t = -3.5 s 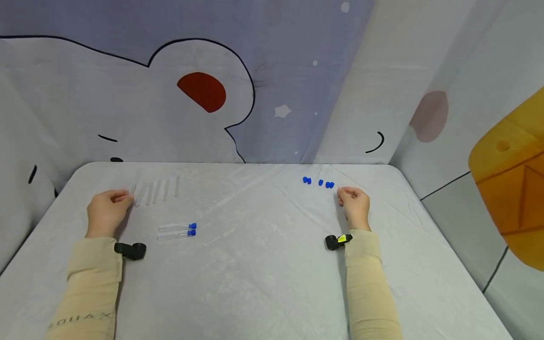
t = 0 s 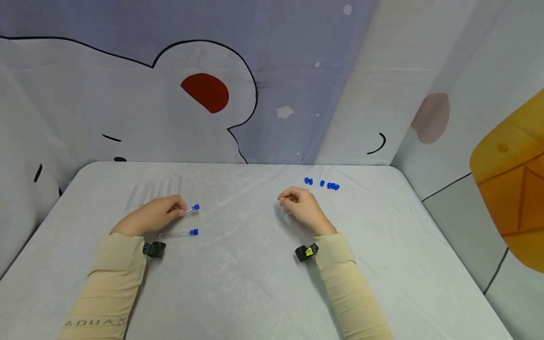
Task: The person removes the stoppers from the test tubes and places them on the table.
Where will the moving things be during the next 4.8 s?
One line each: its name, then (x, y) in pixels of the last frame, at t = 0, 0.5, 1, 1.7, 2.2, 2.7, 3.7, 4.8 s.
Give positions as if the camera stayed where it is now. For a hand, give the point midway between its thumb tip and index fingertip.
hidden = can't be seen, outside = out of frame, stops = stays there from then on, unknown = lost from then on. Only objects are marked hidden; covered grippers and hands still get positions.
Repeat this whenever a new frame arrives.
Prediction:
clear test tube: (178, 213) (192, 208) (211, 214) (225, 219) (227, 220) stops
blue stopper: (196, 208) (209, 202) (228, 209) (243, 216) (245, 219) stops
left hand: (184, 212) (198, 206) (215, 214) (230, 219) stops
right hand: (277, 199) (269, 199) (257, 204) (246, 217) (244, 221) (246, 220) stops

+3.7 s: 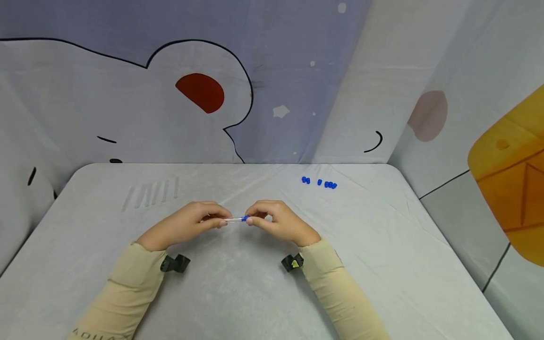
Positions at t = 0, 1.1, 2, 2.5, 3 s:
blue stopper: (245, 218) (246, 217) (245, 216) (246, 214) (251, 208)
right hand: (245, 221) (246, 220) (243, 218) (244, 214) (249, 208)

